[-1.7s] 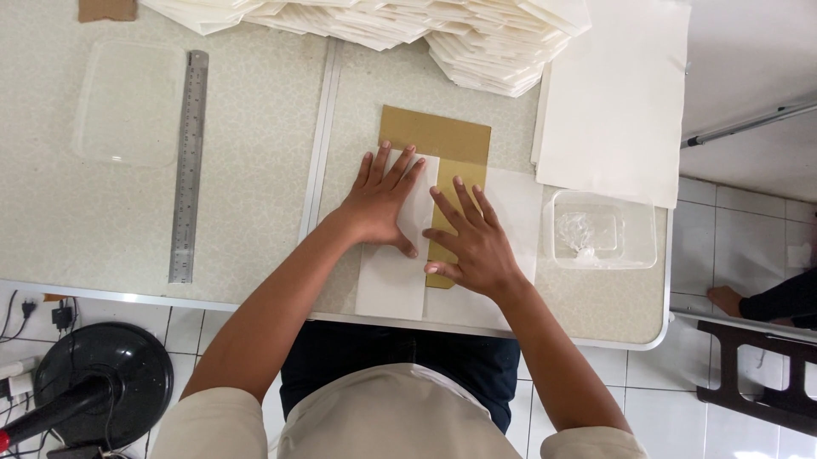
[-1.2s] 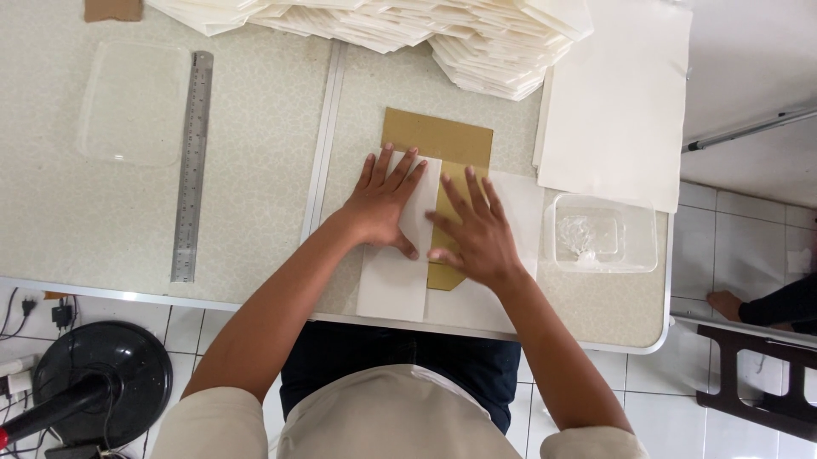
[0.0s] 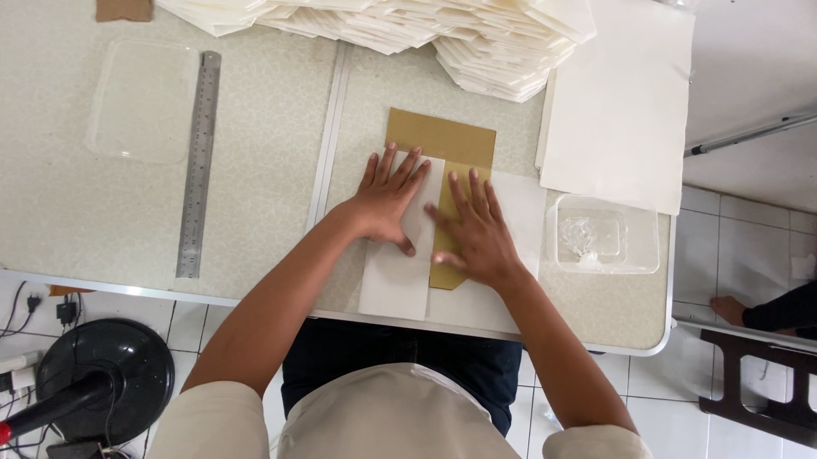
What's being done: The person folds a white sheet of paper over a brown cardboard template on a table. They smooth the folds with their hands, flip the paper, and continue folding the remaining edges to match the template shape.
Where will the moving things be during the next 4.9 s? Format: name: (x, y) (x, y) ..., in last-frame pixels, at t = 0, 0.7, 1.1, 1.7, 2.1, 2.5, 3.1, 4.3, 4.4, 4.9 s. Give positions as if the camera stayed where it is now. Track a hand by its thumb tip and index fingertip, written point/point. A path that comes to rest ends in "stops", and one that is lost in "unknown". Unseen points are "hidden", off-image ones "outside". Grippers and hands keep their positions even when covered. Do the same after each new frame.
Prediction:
right hand: (429, 263)/(422, 205) (441, 297)/(419, 254) (418, 310)/(421, 272) (580, 264)/(595, 254) (579, 263)/(595, 248) (577, 258)/(596, 245) (586, 257)/(610, 243) (410, 317)/(422, 261) (416, 325)/(424, 272) (405, 336)/(421, 269)

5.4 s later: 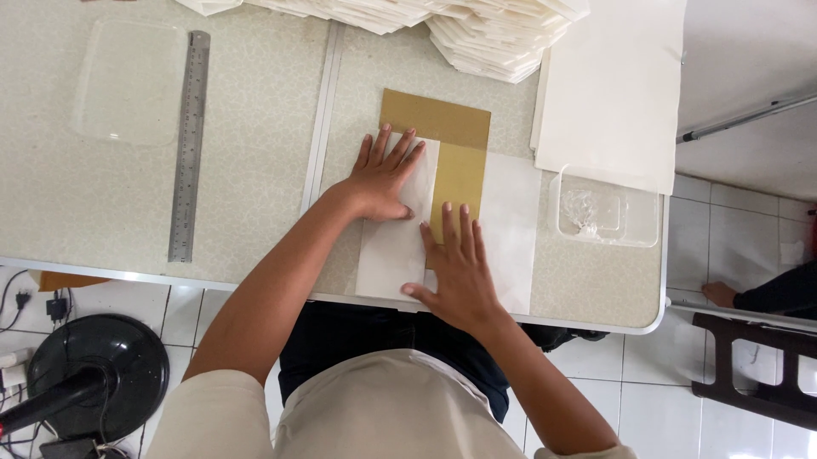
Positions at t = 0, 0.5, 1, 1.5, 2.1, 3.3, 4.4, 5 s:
left hand: (412, 218)/(421, 146) (409, 216)/(420, 146) (409, 216)/(420, 145) (409, 210)/(422, 140) (410, 208)/(420, 138) (406, 188)/(415, 134) (408, 186)/(417, 135) (412, 180)/(418, 138)
right hand: (395, 293)/(421, 225) (386, 327)/(413, 257) (384, 338)/(421, 278) (377, 349)/(414, 273) (383, 303)/(416, 233) (382, 210)/(427, 142) (490, 225)/(554, 171) (521, 210)/(603, 142)

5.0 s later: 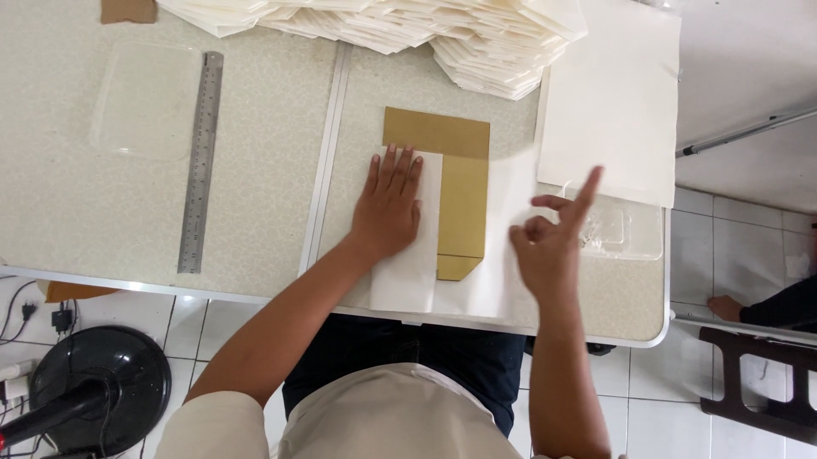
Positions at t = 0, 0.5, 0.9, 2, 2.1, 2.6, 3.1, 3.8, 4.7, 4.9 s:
left hand: (415, 203)/(420, 162) (419, 200)/(421, 160) (420, 200)/(421, 161) (428, 203)/(420, 159) (430, 205)/(421, 159) (429, 204)/(419, 159) (430, 201)/(423, 162) (441, 219)/(425, 218) (433, 224)/(422, 224) (432, 225)/(422, 226)
right hand: (522, 233)/(601, 170) (445, 231)/(451, 172) (438, 230)/(433, 180) (439, 235)/(453, 183) (454, 223)/(473, 173) (464, 173)/(466, 116) (459, 158)/(463, 107) (456, 157)/(458, 111) (458, 156)/(463, 120) (463, 168)/(474, 127)

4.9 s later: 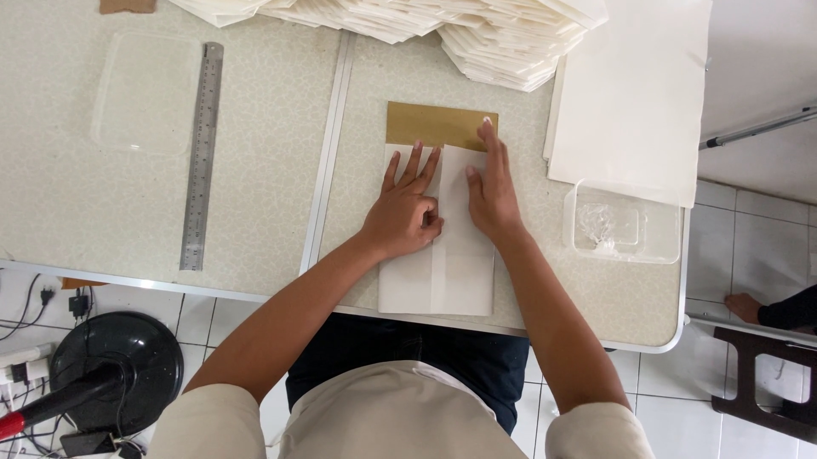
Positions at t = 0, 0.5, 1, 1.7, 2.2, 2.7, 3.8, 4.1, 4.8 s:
left hand: (440, 225)/(429, 226) (442, 227)/(435, 219) (442, 226)/(441, 209) (438, 228)/(438, 181) (436, 223)/(434, 165) (423, 204)/(444, 176) (445, 252)/(433, 157) (440, 214)/(441, 163) (462, 223)/(451, 181)
right hand: (473, 166)/(486, 123) (418, 228)/(453, 147) (408, 230)/(440, 146) (454, 263)/(479, 186) (446, 203)/(473, 130) (451, 351)/(457, 284) (431, 159)/(504, 99) (459, 145)/(506, 100) (485, 254)/(540, 223)

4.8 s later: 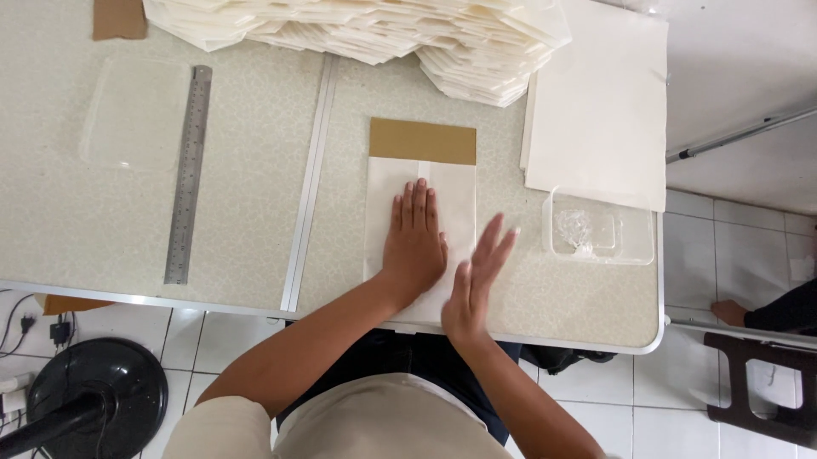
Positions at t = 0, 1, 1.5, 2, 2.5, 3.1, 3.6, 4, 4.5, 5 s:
white paper sheet: (420, 241) (426, 235) (424, 238) (431, 223) (435, 213) (431, 216) (419, 213) (416, 211) (418, 217) (438, 216)
brown cardboard template: (423, 142) (423, 142) (423, 142) (444, 129) (450, 120) (447, 122) (453, 122) (450, 120) (448, 126) (491, 121)
left hand: (443, 234)/(431, 194) (425, 246)/(417, 195) (391, 318)/(390, 211) (400, 239)/(393, 189) (422, 196)/(417, 157) (423, 237)/(402, 189) (361, 211)/(352, 176) (365, 238)/(364, 197) (371, 228)/(376, 186) (381, 221)/(372, 189)
right hand: (464, 260)/(514, 229) (483, 243)/(525, 214) (463, 245)/(510, 209) (435, 229)/(468, 191) (448, 151)/(471, 115) (451, 148)/(476, 111) (471, 151)/(495, 114) (476, 149)/(499, 112) (476, 123)/(495, 76) (525, 90)/(575, 56)

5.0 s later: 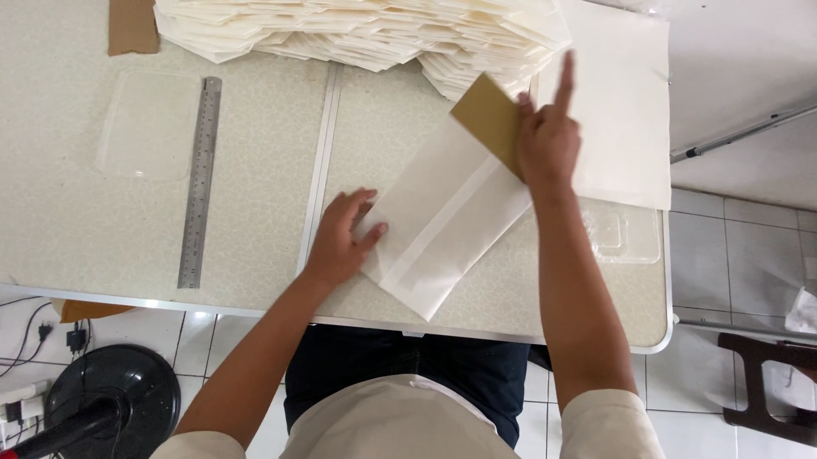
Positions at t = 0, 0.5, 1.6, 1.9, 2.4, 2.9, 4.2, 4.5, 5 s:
white paper sheet: (442, 219) (439, 185) (411, 238) (413, 225) (427, 233) (429, 232) (426, 228) (423, 231) (420, 220)
brown cardboard template: (493, 125) (546, 114) (462, 155) (433, 128) (430, 134) stops
left hand: (386, 225)/(377, 194) (373, 222)/(370, 202) (372, 243)/(377, 238) (380, 247)/(378, 248) (397, 310)/(414, 235) (416, 311)/(418, 246) (400, 280)/(412, 246) (403, 274)/(408, 242) (418, 233)/(412, 228)
right hand: (525, 93)/(574, 58) (594, 92)/(637, 65) (495, 121)/(522, 84) (457, 195)/(466, 152) (418, 317)/(419, 246) (431, 308)/(412, 282) (445, 271)/(424, 239) (443, 261)/(435, 218) (443, 239)/(453, 185)

